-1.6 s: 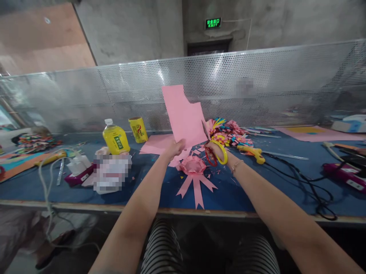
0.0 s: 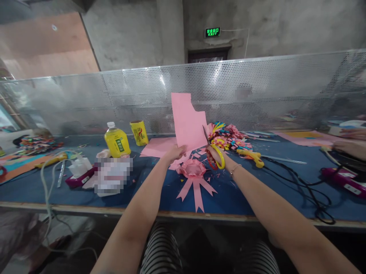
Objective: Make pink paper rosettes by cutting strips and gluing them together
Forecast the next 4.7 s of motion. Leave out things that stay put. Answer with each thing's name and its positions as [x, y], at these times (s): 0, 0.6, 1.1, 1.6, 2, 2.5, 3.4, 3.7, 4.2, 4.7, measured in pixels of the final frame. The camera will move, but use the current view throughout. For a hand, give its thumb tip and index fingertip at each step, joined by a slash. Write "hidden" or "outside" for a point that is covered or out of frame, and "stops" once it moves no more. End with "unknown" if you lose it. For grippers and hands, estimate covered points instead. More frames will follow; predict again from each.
notched pink paper sheet: [188, 127] [189, 127] [191, 128] [193, 129] [194, 128] [194, 130] [195, 135] [197, 136] [197, 135] [198, 139]
left hand: [187, 146]/[185, 153] [189, 147]/[186, 154] [189, 148]/[185, 154] [191, 150]/[186, 156] [191, 150]/[187, 156] [193, 152]/[186, 157] [194, 155]/[189, 157] [194, 156]/[187, 158] stops

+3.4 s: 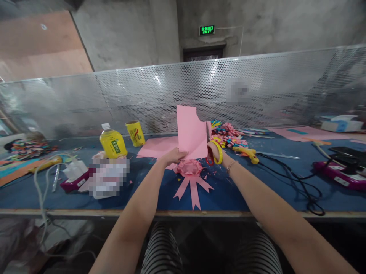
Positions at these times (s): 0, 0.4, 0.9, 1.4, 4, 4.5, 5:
notched pink paper sheet: [192, 134] [194, 135] [194, 134] [197, 138] [176, 141] [177, 148] [176, 148]
yellow and red scissors: [212, 147] [212, 147] [213, 147] [215, 146] [213, 151] [210, 155] [210, 155]
left hand: [191, 154]/[186, 156] [190, 155]/[184, 157] [190, 155]/[183, 157] [190, 157]/[183, 158] [176, 146]/[174, 148] [176, 152]/[174, 148] [175, 153]/[173, 148]

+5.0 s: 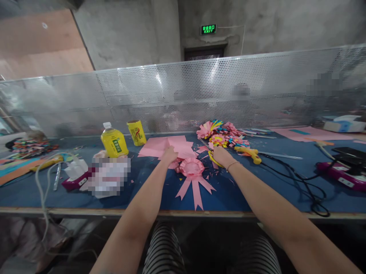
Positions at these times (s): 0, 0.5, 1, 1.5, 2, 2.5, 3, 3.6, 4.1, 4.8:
yellow and red scissors: [212, 155] [214, 151] [209, 148] [209, 147] [208, 147] [211, 148] [211, 149] stops
pink paper strip: [214, 162] [206, 154] [196, 151] [193, 147] [192, 145] [185, 140] [187, 142] [189, 142] [191, 141] [192, 140]
left hand: [177, 153]/[174, 147] [178, 149]/[176, 145] [193, 146]/[193, 145] [193, 146]/[191, 147] [192, 145]/[189, 147] [186, 139]/[184, 141] [185, 140]/[186, 140] [187, 141]/[188, 141] [189, 144]/[190, 144] [189, 144]/[190, 143]
right hand: [210, 154]/[214, 154] [208, 153]/[210, 151] [198, 153]/[204, 153] [199, 146]/[204, 151] [199, 152]/[202, 148] [204, 149]/[206, 143] [206, 153]/[209, 147] [208, 153]/[210, 150] [205, 156]/[207, 152] [205, 155]/[207, 150]

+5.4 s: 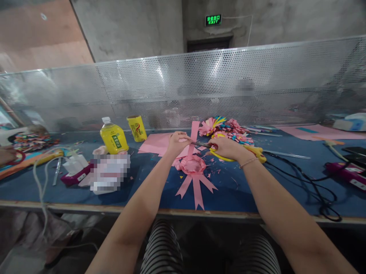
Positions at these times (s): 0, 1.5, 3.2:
pink paper strip: [193, 138] [194, 137] [187, 128]

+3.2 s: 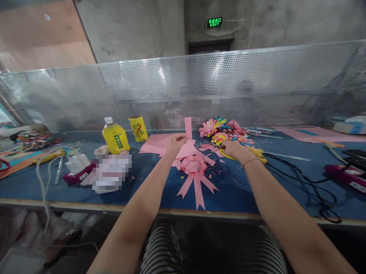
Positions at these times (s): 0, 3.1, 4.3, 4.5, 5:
pink paper strip: [189, 129] [194, 144] [195, 144] [194, 143] [194, 141]
yellow hot glue gun: [257, 154] [237, 132] [211, 133] [212, 132] [217, 133]
left hand: [188, 139]/[188, 139] [193, 147]/[192, 149] [193, 146]/[193, 150] [192, 146]/[192, 149] [192, 144]/[192, 146]

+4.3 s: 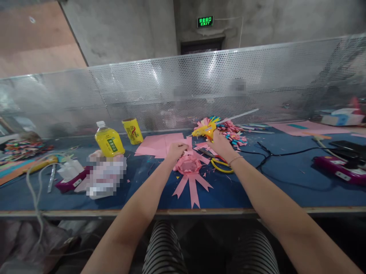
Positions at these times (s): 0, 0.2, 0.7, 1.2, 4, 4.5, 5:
yellow hot glue gun: [204, 132] [205, 131] [210, 132] [242, 144] [247, 147] stops
right hand: [209, 139]/[211, 136] [210, 140]/[212, 135] [210, 139]/[215, 135] [243, 141]/[246, 138] [196, 147]/[194, 149] [197, 146]/[194, 147] [197, 144]/[195, 145]

